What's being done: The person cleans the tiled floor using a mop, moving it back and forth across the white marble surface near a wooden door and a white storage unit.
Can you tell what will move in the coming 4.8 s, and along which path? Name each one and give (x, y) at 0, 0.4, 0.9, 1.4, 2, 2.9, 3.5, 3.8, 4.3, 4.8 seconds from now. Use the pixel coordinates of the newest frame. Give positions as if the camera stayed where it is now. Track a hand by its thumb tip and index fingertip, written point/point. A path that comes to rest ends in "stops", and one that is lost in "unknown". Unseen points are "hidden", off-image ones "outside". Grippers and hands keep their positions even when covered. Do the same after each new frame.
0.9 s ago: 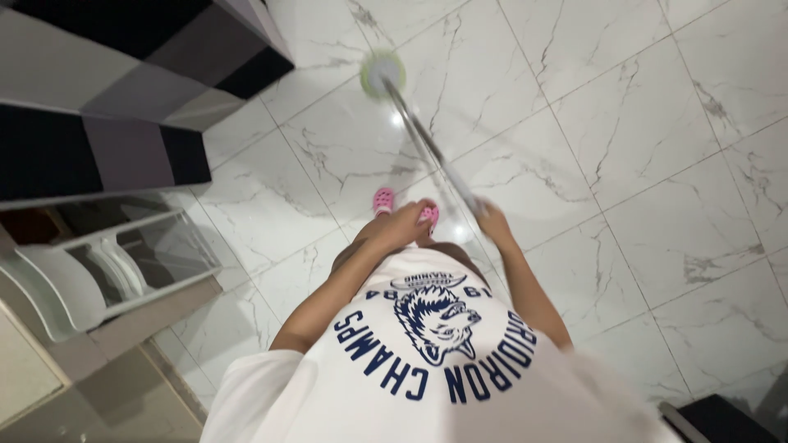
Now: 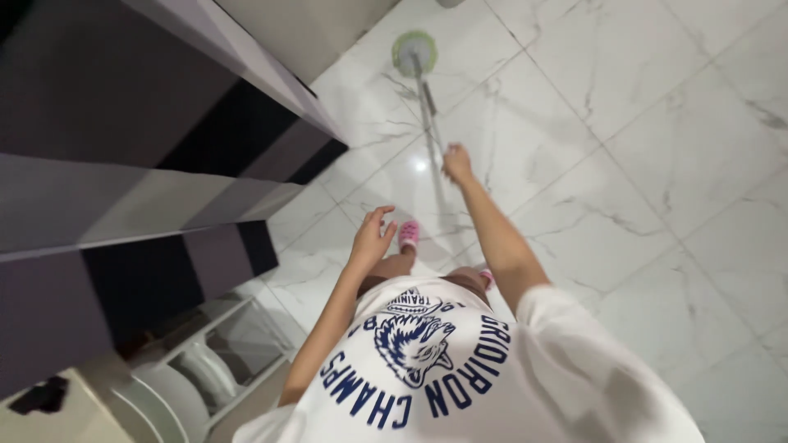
spin mop with round green head: (427, 108) (446, 109) (478, 165) outside (505, 74) (734, 9) (629, 80) (700, 47) (787, 26) (760, 61)
left hand: (395, 225)/(391, 210) (389, 236)/(390, 221) (431, 207)/(434, 198) (439, 67)/(439, 57) outside outside outside/(685, 8) outside outside outside
right hand: (446, 154)/(449, 142) (489, 172)/(494, 170) (487, 253)/(493, 252) (511, 64)/(516, 64) (466, 166)/(468, 179) (680, 41)/(682, 46) (552, 117)/(549, 125) (632, 78)/(624, 93) (717, 69)/(722, 94) (689, 60)/(694, 77)

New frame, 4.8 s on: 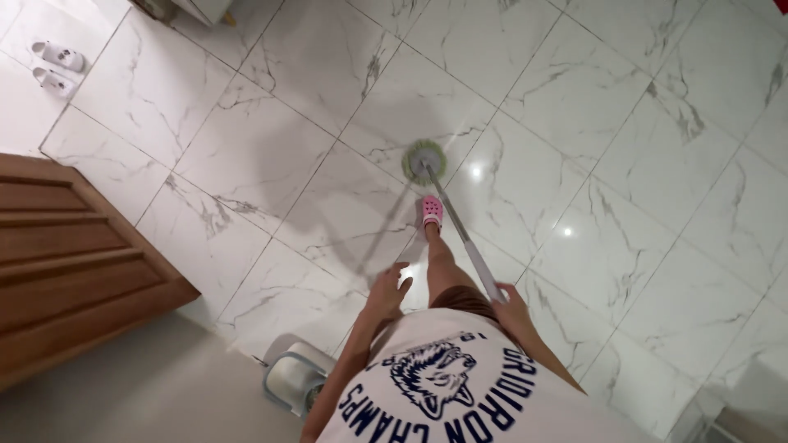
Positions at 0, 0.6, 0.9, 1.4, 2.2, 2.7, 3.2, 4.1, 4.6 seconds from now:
spin mop with round green head: (454, 219) (452, 58) (486, 112) (446, 17) outside outside outside outside outside
left hand: (409, 280)/(405, 264) (469, 168)/(462, 155) (484, 149)/(477, 136) (481, 52)/(479, 42) outside outside outside outside outside
right hand: (492, 296)/(496, 279) (473, 124)/(475, 114) (534, 190)/(533, 181) (476, 79)/(473, 82) outside outside outside outside outside

